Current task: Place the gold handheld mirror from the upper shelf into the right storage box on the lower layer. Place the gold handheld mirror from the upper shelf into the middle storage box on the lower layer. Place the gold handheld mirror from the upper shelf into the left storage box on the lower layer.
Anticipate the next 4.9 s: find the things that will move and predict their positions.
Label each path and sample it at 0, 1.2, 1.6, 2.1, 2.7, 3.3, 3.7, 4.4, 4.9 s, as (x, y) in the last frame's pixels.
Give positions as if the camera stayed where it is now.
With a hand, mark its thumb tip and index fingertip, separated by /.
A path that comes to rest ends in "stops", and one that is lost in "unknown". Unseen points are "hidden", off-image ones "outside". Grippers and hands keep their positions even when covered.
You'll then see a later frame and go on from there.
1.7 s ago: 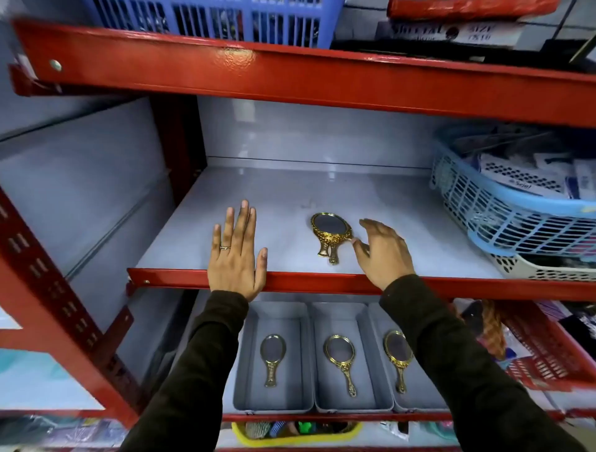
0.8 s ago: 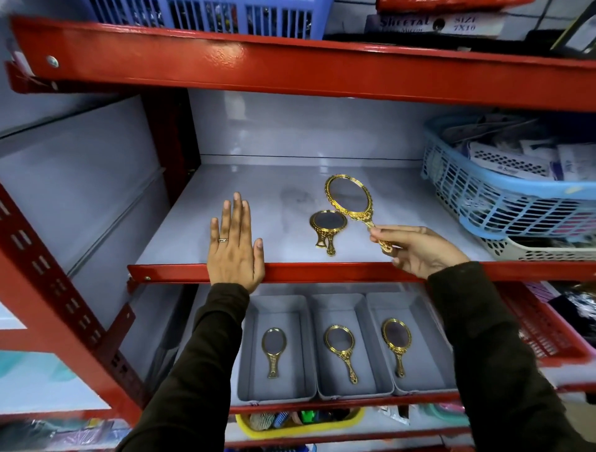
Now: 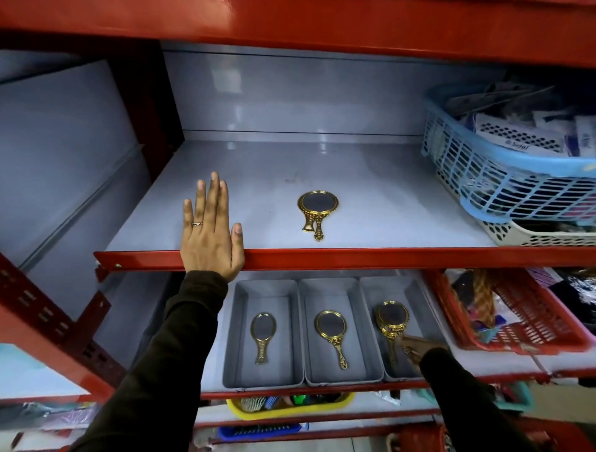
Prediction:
round gold hand mirror: (319, 208) (318, 206) (318, 192) (325, 332) (332, 325) stops
small oval gold mirror: (309, 219) (309, 219) (309, 219) (309, 219) (309, 219) (309, 219) (309, 205) (293, 227) (267, 322)
right hand: (398, 345)/(400, 346) (311, 229)/(331, 216) (320, 219)/(325, 218) (351, 372)/(348, 366) (339, 352)/(338, 354) (325, 252)/(330, 263) (313, 216)/(329, 208) (305, 265)/(301, 258) (274, 342)/(275, 339)

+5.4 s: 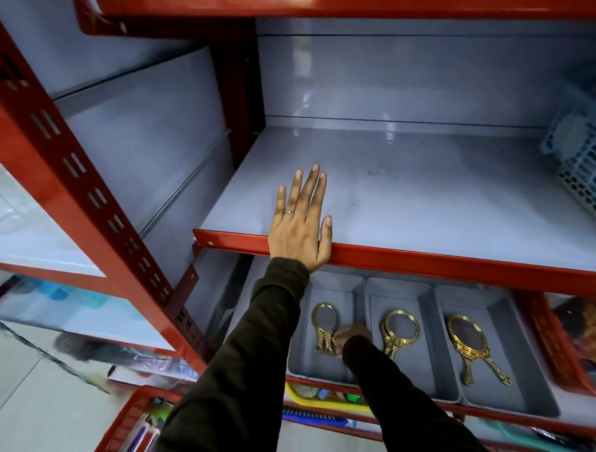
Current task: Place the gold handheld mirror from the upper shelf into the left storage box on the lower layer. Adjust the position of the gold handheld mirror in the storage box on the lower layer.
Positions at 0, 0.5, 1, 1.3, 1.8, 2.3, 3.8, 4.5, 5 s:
large ornate oval gold mirror: (471, 339) (471, 339) (485, 342) (478, 338) (474, 342) stops
large ornate oval gold mirror: (467, 353) (467, 353) (467, 353) (470, 355) (477, 358) (478, 359) hidden hidden hidden
left hand: (325, 216)/(316, 174) (345, 241)/(327, 197) (489, 343)/(481, 325) (472, 333)/(471, 345) (466, 340)/(468, 355) (470, 341)/(477, 357) (476, 340)/(486, 362) (460, 319)/(465, 333) (376, 311)/(378, 333)
right hand: (336, 334)/(336, 336) (409, 342)/(409, 343) (517, 331)/(499, 346) (509, 329)/(492, 347) (499, 345)/(481, 360) (501, 343)/(481, 357) (491, 353)/(476, 368) (495, 331)/(477, 340) (419, 325)/(406, 344)

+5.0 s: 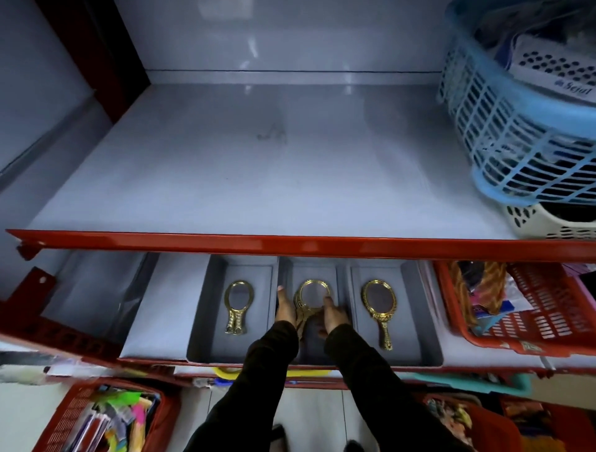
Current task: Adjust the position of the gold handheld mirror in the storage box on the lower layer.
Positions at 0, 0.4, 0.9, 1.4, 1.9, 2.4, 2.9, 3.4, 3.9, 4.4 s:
small oval gold mirror: (240, 301) (240, 301) (240, 301) (240, 301) (240, 301) (240, 301) (239, 302) (238, 304) (236, 301) (229, 306)
left hand: (281, 286)/(291, 305) (288, 293)/(312, 309) (289, 296)/(302, 311) (288, 297)/(302, 311) (282, 291)/(299, 302) (200, 281)/(219, 292) (210, 283)/(228, 294) (209, 284)/(228, 294) (210, 278)/(227, 292) (209, 293)/(227, 297)
right hand: (326, 294)/(315, 313) (323, 306)/(311, 319) (316, 335)/(313, 333) (313, 340)/(313, 338) (326, 299)/(318, 316) (258, 276)/(247, 296) (249, 281)/(240, 298) (250, 283)/(239, 300) (249, 282)/(240, 301) (264, 293)/(251, 305)

